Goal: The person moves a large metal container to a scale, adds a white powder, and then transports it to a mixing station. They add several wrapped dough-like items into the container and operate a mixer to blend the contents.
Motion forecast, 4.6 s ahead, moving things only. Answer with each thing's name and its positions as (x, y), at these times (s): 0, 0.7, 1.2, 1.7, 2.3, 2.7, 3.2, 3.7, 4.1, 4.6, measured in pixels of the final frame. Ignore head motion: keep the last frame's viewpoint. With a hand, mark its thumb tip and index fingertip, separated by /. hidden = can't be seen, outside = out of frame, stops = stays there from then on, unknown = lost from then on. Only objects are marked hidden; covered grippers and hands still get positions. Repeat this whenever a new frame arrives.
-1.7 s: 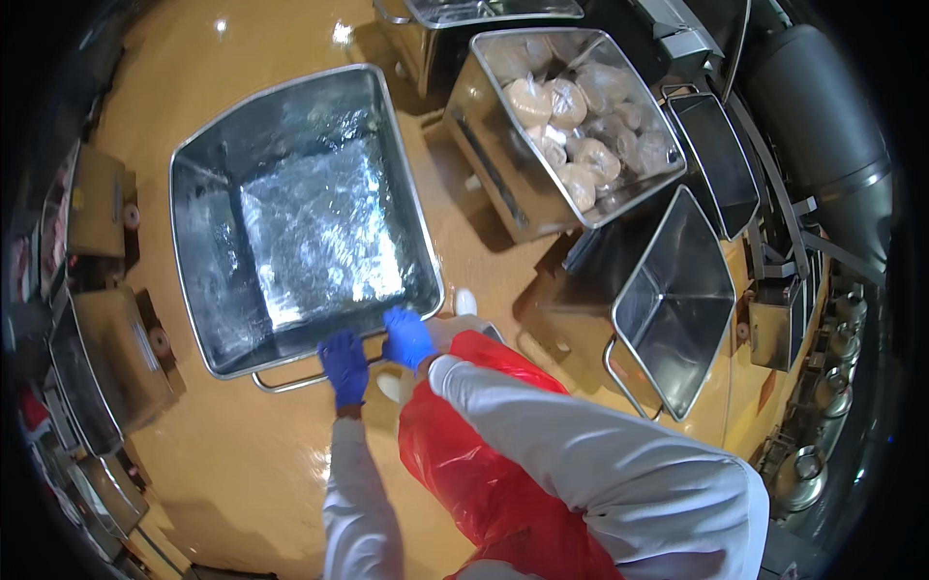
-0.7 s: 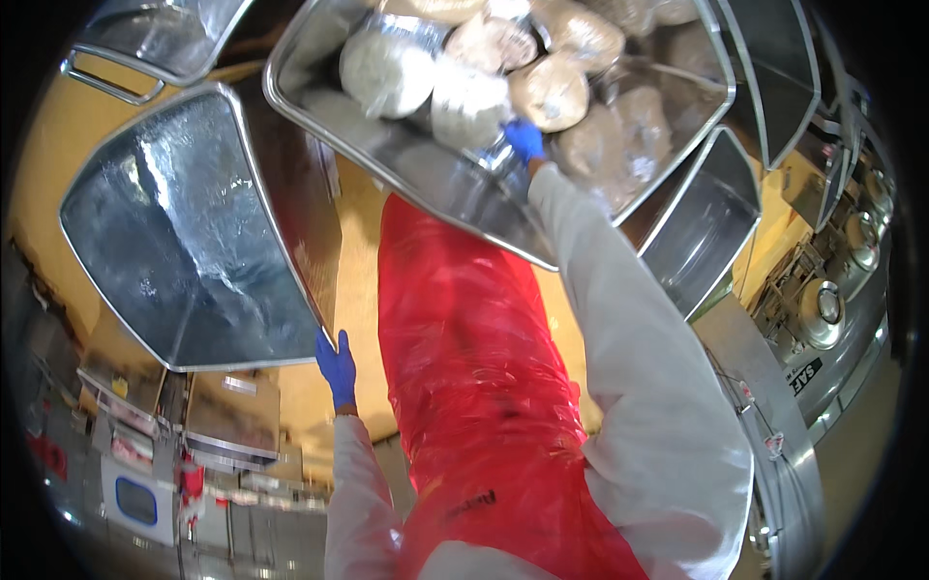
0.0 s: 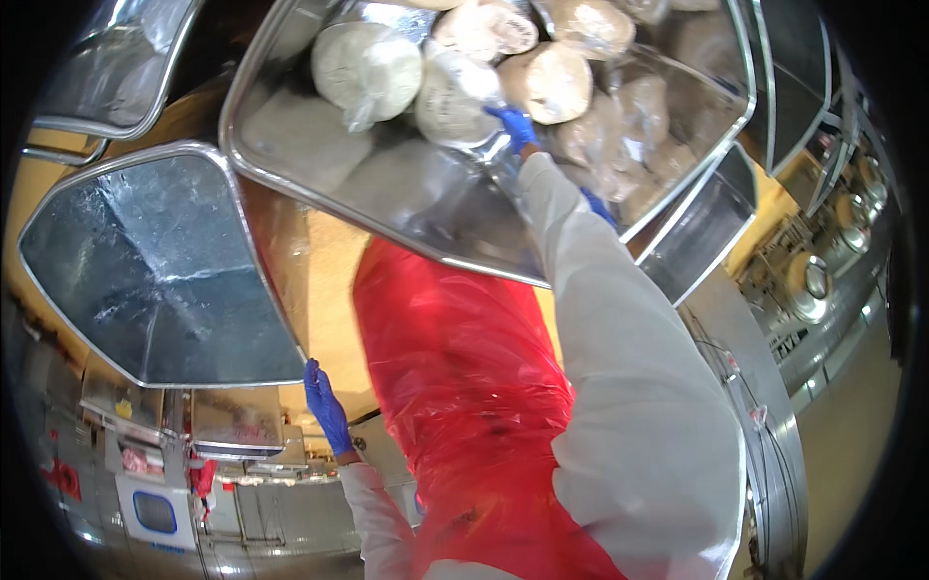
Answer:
large steel tub cart with handle: (167, 268) (149, 250) stops
plastic bag of white powder: (460, 100) (394, 348) (197, 265) (243, 233) (227, 247) (208, 277) (213, 285) (206, 295) (172, 326) hidden
left hand: (320, 372)/(312, 359) (337, 207)/(358, 188) (197, 244)/(214, 226) (234, 228)/(250, 234) (210, 252)/(233, 254) (226, 258)/(236, 252) (215, 227)/(225, 218) (194, 251)/(189, 242) (157, 295)/(154, 284) (233, 215)/(236, 216)
right hand: (488, 108)/(492, 107) (460, 416)/(465, 382) (189, 297)/(197, 293) (237, 228)/(274, 232) (238, 217)/(264, 223) (202, 334)/(209, 325) (222, 348)/(215, 341) (246, 340)/(242, 331) (227, 354)/(222, 344) unknown

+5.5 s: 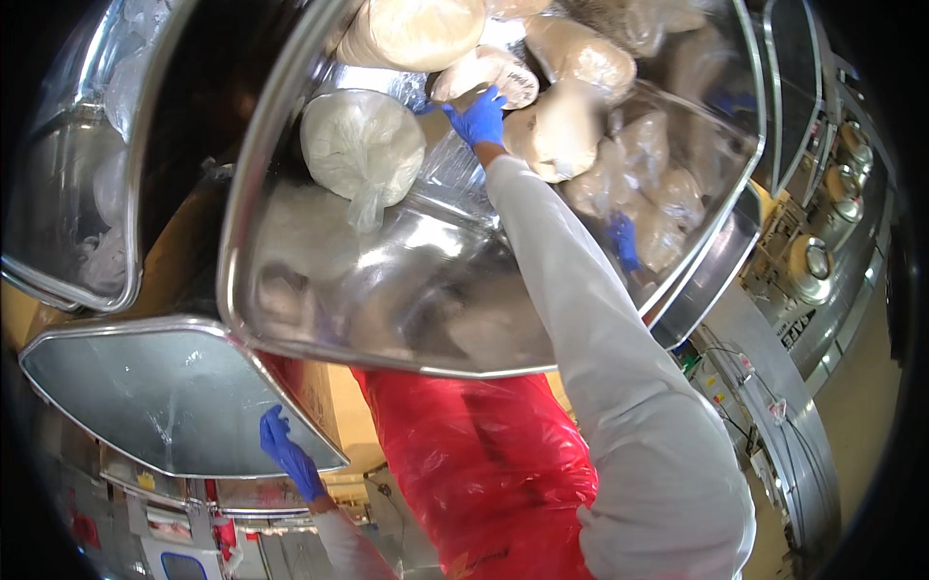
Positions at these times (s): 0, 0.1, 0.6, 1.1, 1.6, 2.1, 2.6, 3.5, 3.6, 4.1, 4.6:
small bag of tan seasoning: (482, 78) (481, 78) (505, 212) (324, 521) (234, 525) (231, 499) (237, 470) (249, 458) (249, 457) (223, 454) (218, 444)
left hand: (272, 414)/(279, 403) (280, 437)/(288, 428) (349, 422)/(354, 395) (310, 462)/(312, 417) (244, 487)/(237, 459) (248, 467)/(240, 450) (243, 457)/(240, 438) (272, 462)/(274, 450) (271, 458)/(272, 445) (255, 454)/(254, 435) (245, 444)/(245, 425)
right hand: (450, 109)/(496, 90) (444, 103)/(494, 82) (521, 225)/(525, 200) (379, 469)/(373, 434) (270, 491)/(243, 482) (256, 463)/(251, 461) (236, 404)/(236, 395) (272, 191)/(277, 177) (279, 208)/(286, 198) (278, 409)/(285, 378) (270, 420)/(281, 415)

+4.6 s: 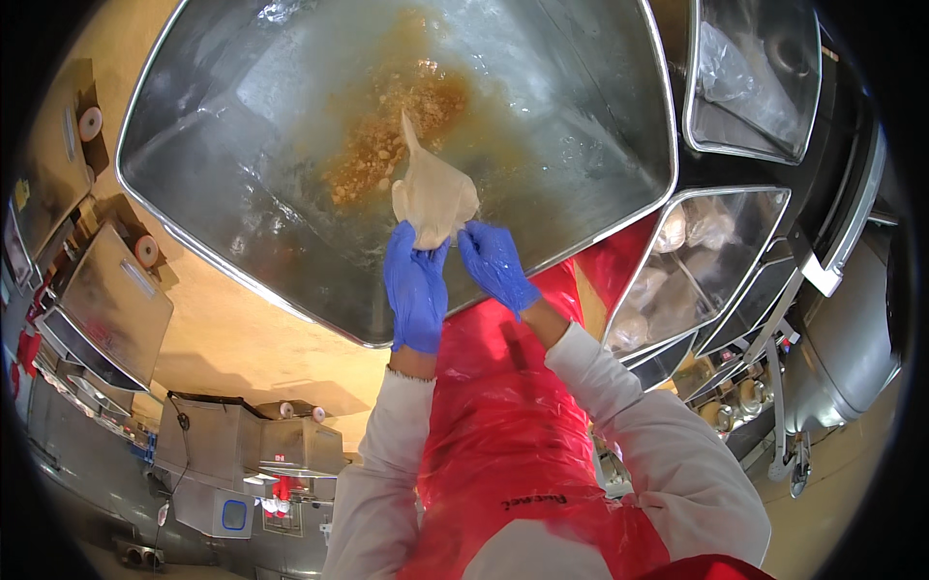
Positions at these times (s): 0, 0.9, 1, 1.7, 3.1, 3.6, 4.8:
small bag of tan seasoning: (433, 194) (490, 189) (496, 183) (604, 106) hidden hidden hidden
left hand: (401, 227)/(413, 212) (386, 290)/(395, 284) (385, 290)/(394, 284) (403, 274)/(411, 282) (214, 126)/(221, 134) (573, 215)/(552, 193) (591, 215)/(590, 181)
right hand: (462, 232)/(469, 239) (537, 212)/(551, 216) (541, 203)/(556, 207) (663, 97)/(653, 98) (682, 312)/(677, 312) (617, 248)/(613, 254) (621, 266)/(621, 263)

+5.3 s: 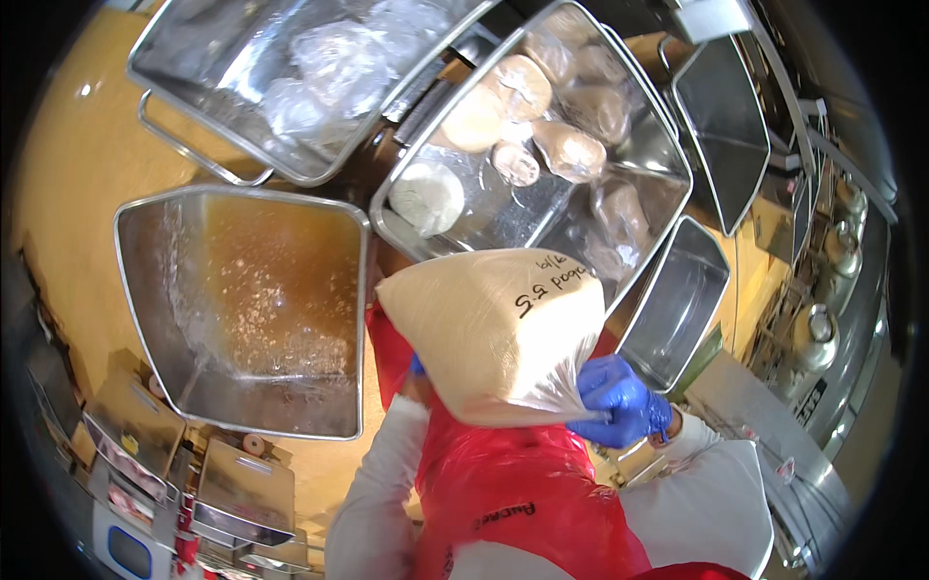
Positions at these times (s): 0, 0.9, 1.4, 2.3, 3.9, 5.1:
large labeled bag of beige powder: (493, 333) (311, 322) (309, 356) (258, 349) (272, 287) (291, 187)
left hand: (454, 305)/(467, 294) (276, 368)/(284, 371) (258, 410)/(257, 400) (291, 337)/(285, 327) (303, 373)/(314, 375) (318, 327)/(329, 325)
right hand: (570, 417)/(600, 416) (295, 347)/(314, 357) (315, 349)/(324, 360) (224, 421)/(222, 418) (208, 307)/(203, 311) (264, 169)/(275, 151)

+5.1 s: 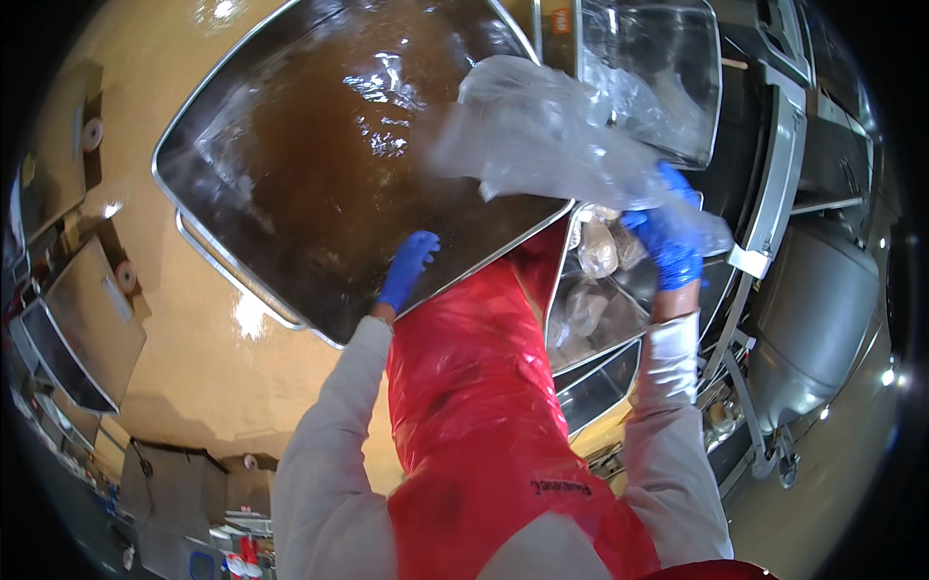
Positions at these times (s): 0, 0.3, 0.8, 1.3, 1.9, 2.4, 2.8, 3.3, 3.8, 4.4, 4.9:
large labeled bag of beige powder: (544, 138) (674, 125) hidden hidden hidden hidden hidden hidden hidden hidden hidden
large bag of tan powder: (597, 248) (597, 248) (597, 248) (600, 248) (616, 277) (519, 282) (395, 223) (386, 223) (399, 218) (390, 238) (430, 247)
left hand: (432, 236)/(438, 242) (443, 198)/(436, 196) (377, 215)/(366, 204) (410, 239)/(397, 236) (487, 247)/(482, 247) (463, 248)/(474, 248) (334, 206)/(343, 203) (308, 237)/(315, 243) (324, 253)/(308, 250) (348, 207)/(352, 207) (372, 203)/(375, 206)
right hand: (654, 175)/(646, 162) (739, 204)/(719, 192) (593, 283)/(598, 281) (598, 264)/(601, 264) (622, 301)/(616, 304) (607, 363)/(595, 359) (472, 224)/(464, 220) (437, 232)/(435, 241) (429, 231)/(424, 240) (395, 298)/(405, 296) (439, 314)/(438, 309)

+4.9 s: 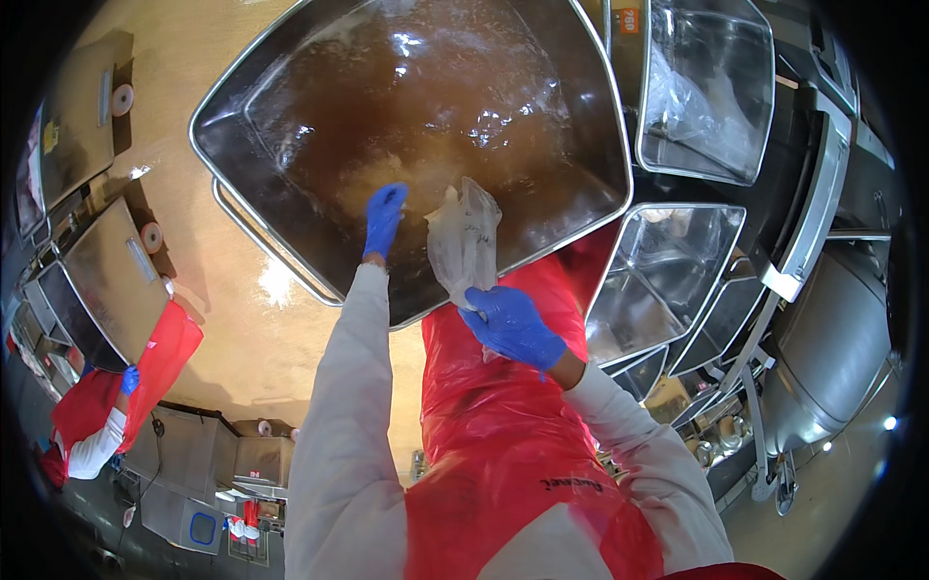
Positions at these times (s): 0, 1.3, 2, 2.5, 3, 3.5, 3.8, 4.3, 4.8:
large bag of tan powder: (464, 244) (475, 214) (477, 217) (505, 245) (664, 208) hidden hidden hidden hidden
small labeled bag of pinkish powder: (606, 223) (606, 223) (606, 223) (606, 223) (606, 223) (606, 223) (606, 223) (585, 256) (597, 261)
left hand: (405, 188)/(408, 191) (397, 183)/(400, 170) (388, 200)/(388, 198) (387, 221)/(386, 216) (420, 237)/(412, 232) (400, 265)/(403, 265) (407, 279)/(400, 267) (440, 295)/(418, 283) (484, 333)/(477, 331)
right hand: (469, 314)/(468, 308) (509, 297)/(517, 298) (521, 294)/(530, 297) (596, 278)/(606, 277) (626, 267)/(624, 267) (441, 220)/(442, 222) (476, 317)/(480, 305) (593, 261)/(591, 264) (603, 268)/(602, 269)

